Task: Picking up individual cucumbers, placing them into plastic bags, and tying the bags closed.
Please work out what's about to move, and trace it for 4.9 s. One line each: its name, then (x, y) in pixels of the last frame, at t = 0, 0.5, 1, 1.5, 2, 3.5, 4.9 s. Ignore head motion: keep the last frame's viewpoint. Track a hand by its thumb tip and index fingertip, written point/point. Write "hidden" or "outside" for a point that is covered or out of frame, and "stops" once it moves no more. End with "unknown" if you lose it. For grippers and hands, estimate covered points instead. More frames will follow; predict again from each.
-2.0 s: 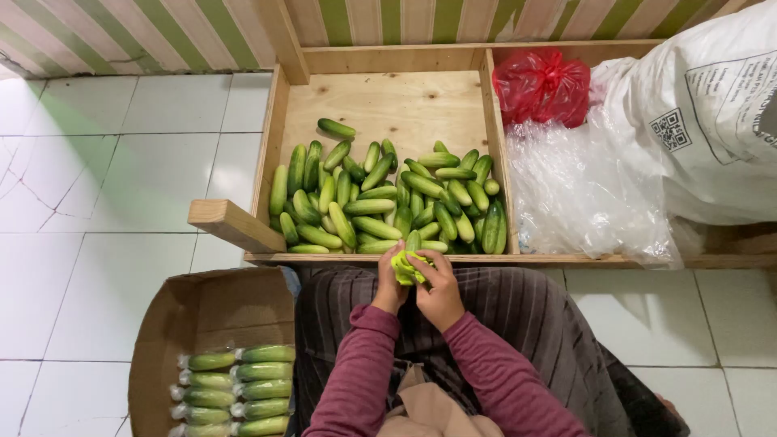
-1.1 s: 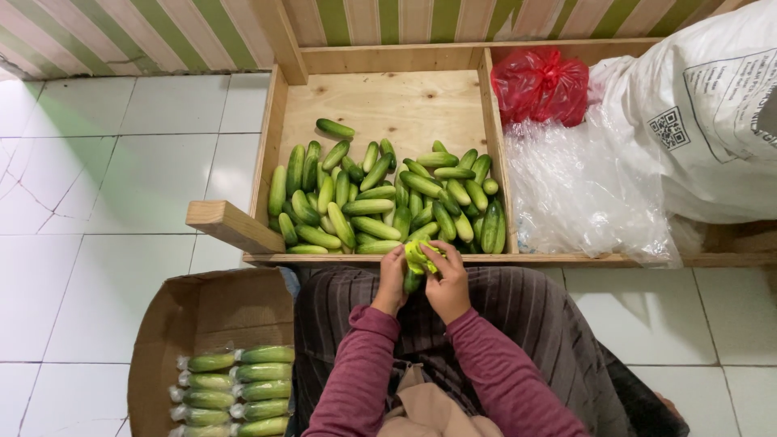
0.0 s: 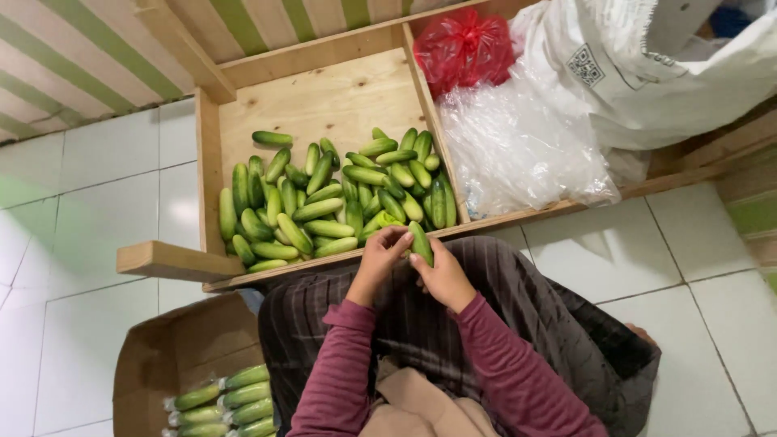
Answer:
green cucumber: (420, 245) (496, 247) (496, 242) (493, 243) (498, 235) (412, 250) (384, 272)
clear plastic bag: hidden hidden hidden (474, 153) (442, 169) (369, 269) (396, 303)
left hand: (411, 235)/(411, 229) (503, 175)/(499, 163) (523, 162)/(511, 148) (480, 145)/(460, 136) (443, 176)/(428, 171) (366, 262)/(365, 263) (404, 287)/(390, 269)
right hand: (411, 256)/(418, 240) (486, 251)/(488, 241) (487, 246)/(486, 238) (485, 246)/(485, 238) (480, 238)/(488, 232) (414, 267)/(439, 243) (380, 308)/(401, 228)

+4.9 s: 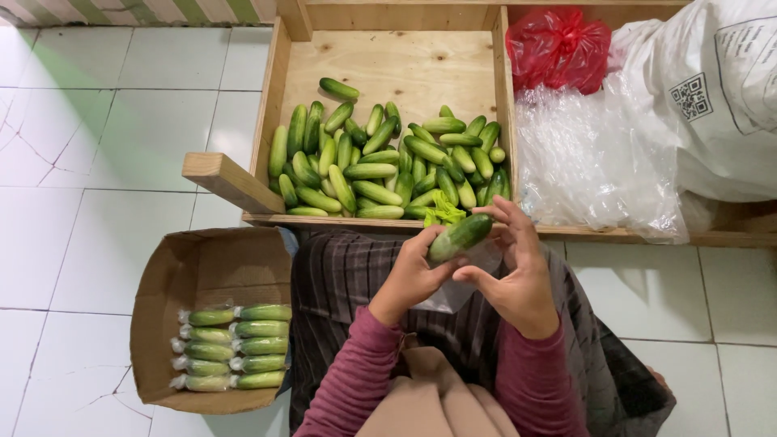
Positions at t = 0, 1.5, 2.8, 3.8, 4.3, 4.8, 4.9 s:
green cucumber: (459, 238) (417, 245) (406, 236) (405, 229) (405, 224) (413, 226) (414, 227)
clear plastic bag: (455, 273) (435, 237) (400, 181) (406, 172) (407, 171) (417, 169) (421, 171)
left hand: (468, 260)/(458, 239) (422, 228)/(430, 234) (434, 225)/(430, 222) (426, 221)/(421, 218) (420, 212)/(415, 203) (421, 208)/(421, 204) (424, 208)/(424, 204)
right hand: (454, 270)/(499, 197) (440, 257)/(438, 258) (441, 238)/(443, 231) (439, 233)/(441, 212) (415, 233)/(419, 223) (420, 227)/(426, 211) (422, 225)/(428, 208)

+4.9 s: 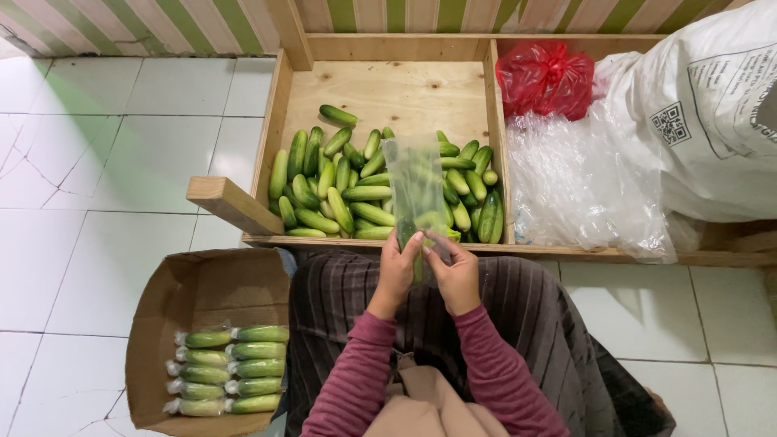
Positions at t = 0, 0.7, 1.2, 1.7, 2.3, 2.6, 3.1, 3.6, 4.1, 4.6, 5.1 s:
green cucumber: (410, 249) (410, 253) (417, 251) (415, 258) (428, 273) (423, 275) (405, 266) (408, 269) (402, 263) (402, 265) (389, 260)
clear plastic bag: (416, 195) (404, 197) (413, 196) (395, 202) (458, 254) (455, 256) (402, 208) (399, 209) (389, 208) (388, 209) (369, 212)
left hand: (420, 231)/(420, 227) (425, 231)/(422, 226) (426, 236)/(428, 227) (421, 247)/(419, 232) (446, 288)/(447, 275) (437, 290)/(446, 271) (415, 258)/(415, 234) (420, 257)/(410, 225) (412, 248)/(401, 223) (413, 248)/(402, 224) (396, 238)/(385, 221)
right hand: (418, 247)/(423, 231) (422, 248)/(425, 232) (428, 248)/(430, 234) (434, 249)/(445, 227) (483, 233)/(485, 230) (524, 225)/(520, 216) (413, 268)/(414, 252) (418, 264)/(421, 259) (415, 258)/(417, 253) (412, 257)/(416, 252) (405, 259)/(407, 249)

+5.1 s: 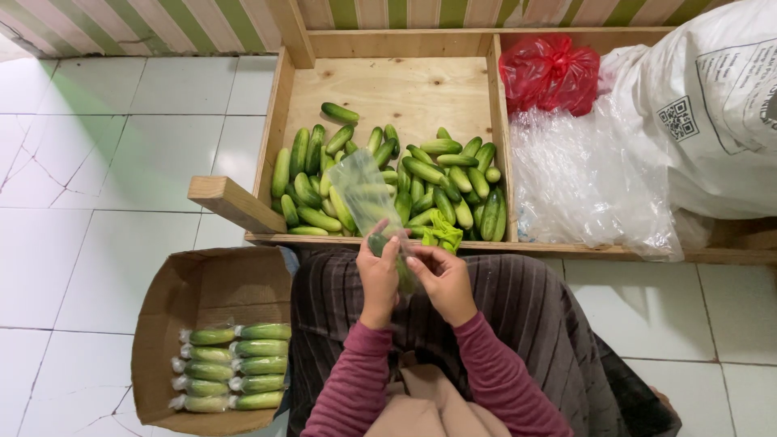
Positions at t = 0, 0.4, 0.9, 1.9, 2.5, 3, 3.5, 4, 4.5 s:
green cucumber: (391, 259) (385, 255) (389, 252) (405, 270) (400, 268) (423, 320) (426, 341) (421, 341) (401, 301)
clear plastic bag: (370, 210) (367, 212) (371, 208) (387, 225) (376, 226) (436, 274) (439, 297) (444, 302) (430, 275)
left hand: (398, 236)/(386, 219) (373, 236)/(382, 224) (378, 241)/(362, 221) (403, 221)/(410, 225) (380, 224)/(397, 232) (436, 260)/(445, 283) (441, 267)/(444, 304) (462, 294)/(450, 314) (432, 284)/(429, 282)
right hand: (406, 257)/(409, 247) (394, 268)/(392, 260) (396, 272)/(397, 254) (409, 280)/(408, 277) (407, 294)/(399, 277) (431, 260)/(435, 275) (479, 247)/(455, 231) (469, 249)/(463, 259) (480, 252)/(473, 250)

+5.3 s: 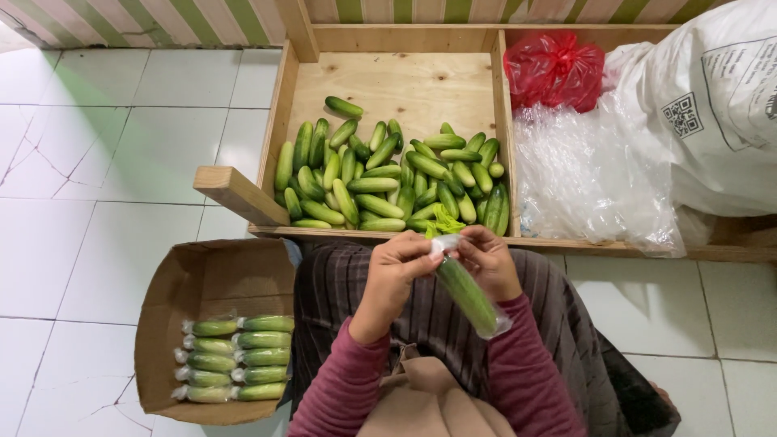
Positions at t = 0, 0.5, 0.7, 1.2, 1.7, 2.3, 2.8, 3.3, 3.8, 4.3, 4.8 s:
green cucumber: (467, 295) (456, 238) (457, 235) (428, 240) (424, 251) (437, 267) (438, 267) (440, 275) (438, 287) (425, 283) (426, 289)
clear plastic bag: (467, 291) (454, 237) (455, 234) (426, 239) (421, 244) (437, 262) (435, 263) (437, 270) (437, 283) (425, 280) (428, 286)
left hand: (442, 254)/(441, 246) (419, 220)/(418, 216) (424, 231)/(420, 226) (415, 225)/(410, 226) (425, 238)/(421, 235) (449, 256)/(438, 244) (434, 261)/(426, 251) (437, 259)/(429, 253) (435, 268)/(432, 260) (420, 247)/(420, 237) (429, 252)/(425, 244)
right hand: (460, 245)/(460, 235) (433, 245)/(434, 244) (441, 242)/(446, 241) (410, 253)/(413, 259) (425, 249)/(424, 248) (445, 241)/(445, 244) (446, 243)/(438, 236) (436, 251)/(433, 235) (436, 260)/(433, 243) (427, 253)/(427, 251) (434, 250)/(430, 251)

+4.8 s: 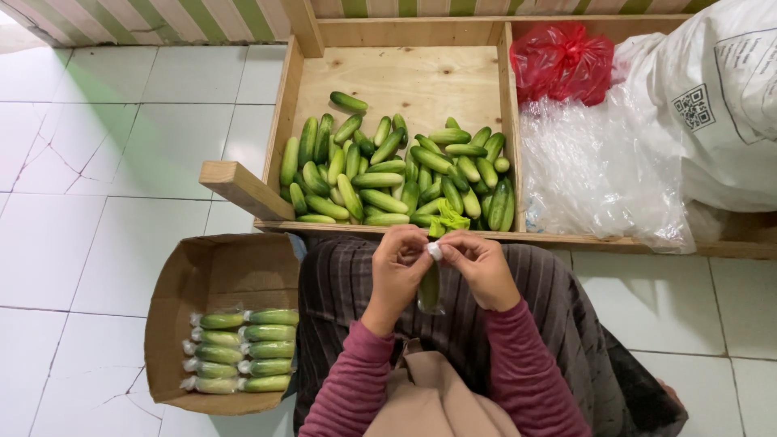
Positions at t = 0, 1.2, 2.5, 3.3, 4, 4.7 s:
green cucumber: (429, 284) (424, 274) (255, 294) (264, 302) (248, 300) (271, 297)
clear plastic bag: (430, 280) (423, 269) (252, 295) (259, 302) (244, 300) (268, 297)
left hand: (431, 247)/(427, 238) (414, 246)/(389, 215) (272, 323)/(268, 313) (272, 320)/(264, 312) (280, 317)/(270, 309) (402, 233)/(398, 218)
right hand: (437, 245)/(432, 246) (439, 242)/(421, 237) (276, 290)/(268, 285) (278, 294)/(281, 292) (267, 295)/(253, 285) (458, 221)/(456, 208)

